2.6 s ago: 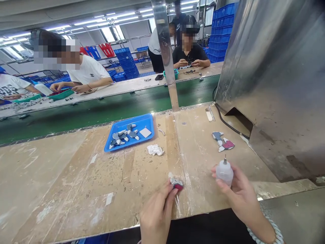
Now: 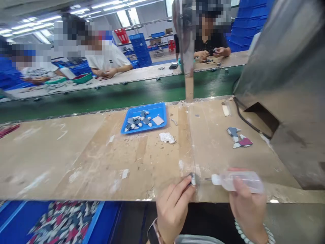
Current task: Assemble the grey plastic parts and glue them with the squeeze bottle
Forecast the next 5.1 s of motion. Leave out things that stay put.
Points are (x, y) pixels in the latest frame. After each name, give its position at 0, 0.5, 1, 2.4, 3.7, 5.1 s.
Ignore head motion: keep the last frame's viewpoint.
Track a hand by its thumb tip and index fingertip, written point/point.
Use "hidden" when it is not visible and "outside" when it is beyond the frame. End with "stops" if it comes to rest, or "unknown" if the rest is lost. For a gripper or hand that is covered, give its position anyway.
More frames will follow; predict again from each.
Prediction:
grey and maroon plastic part: (192, 180) (196, 182) (199, 183) (195, 174) (193, 181) outside
clear glue squeeze bottle: (241, 182) (243, 181) (245, 181) (232, 181) (231, 162) (236, 167)
left hand: (187, 190)/(195, 189) (205, 193)/(202, 198) (202, 188)/(200, 185) (191, 174)/(193, 181) (186, 186)/(191, 177) outside

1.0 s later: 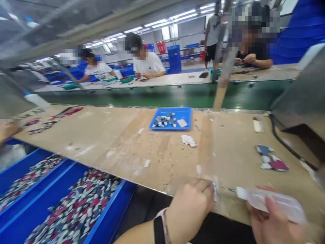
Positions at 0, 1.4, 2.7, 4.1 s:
grey and maroon plastic part: (215, 191) (212, 181) (210, 185) outside
clear glue squeeze bottle: (272, 204) (255, 197) (256, 180) (264, 182)
left hand: (218, 197)/(216, 193) (208, 179)/(209, 187) (203, 188)/(209, 181) outside
right hand: (262, 195)/(264, 195) (233, 191)/(239, 187) (242, 183)/(262, 171) outside

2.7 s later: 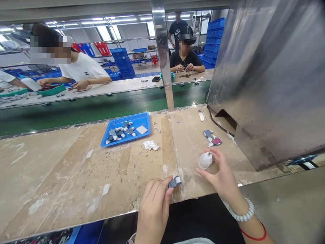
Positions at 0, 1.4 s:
grey and maroon plastic part: (175, 182) outside
left hand: (168, 189)/(173, 179) outside/(218, 242)
right hand: (199, 167)/(209, 151) outside

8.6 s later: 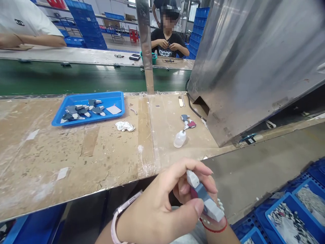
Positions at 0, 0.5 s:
grey and maroon plastic part: (204, 195) (199, 188)
left hand: (205, 209)/(212, 182) (207, 194)/(202, 182)

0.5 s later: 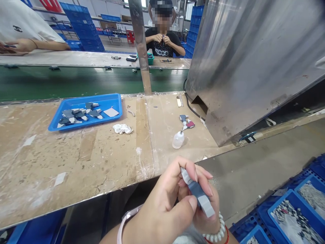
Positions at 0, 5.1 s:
grey and maroon plastic part: (197, 192) (175, 203)
left hand: (204, 199)/(199, 186) (195, 217)/(195, 201)

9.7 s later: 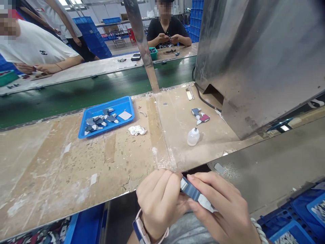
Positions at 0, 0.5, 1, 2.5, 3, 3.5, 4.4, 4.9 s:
grey and maroon plastic part: (204, 119) (204, 119) (204, 119) (204, 119) (203, 117) (254, 170) (208, 192) (207, 197)
left hand: (185, 180)/(184, 187) (193, 189)/(183, 195) (185, 184)/(184, 181) unknown
right hand: (197, 198)/(189, 185) (194, 199)/(186, 188) (189, 194)/(185, 182) (204, 186)/(207, 189) (198, 118)/(199, 115) (277, 206)/(249, 145) (230, 240)/(208, 160) outside/(206, 166)

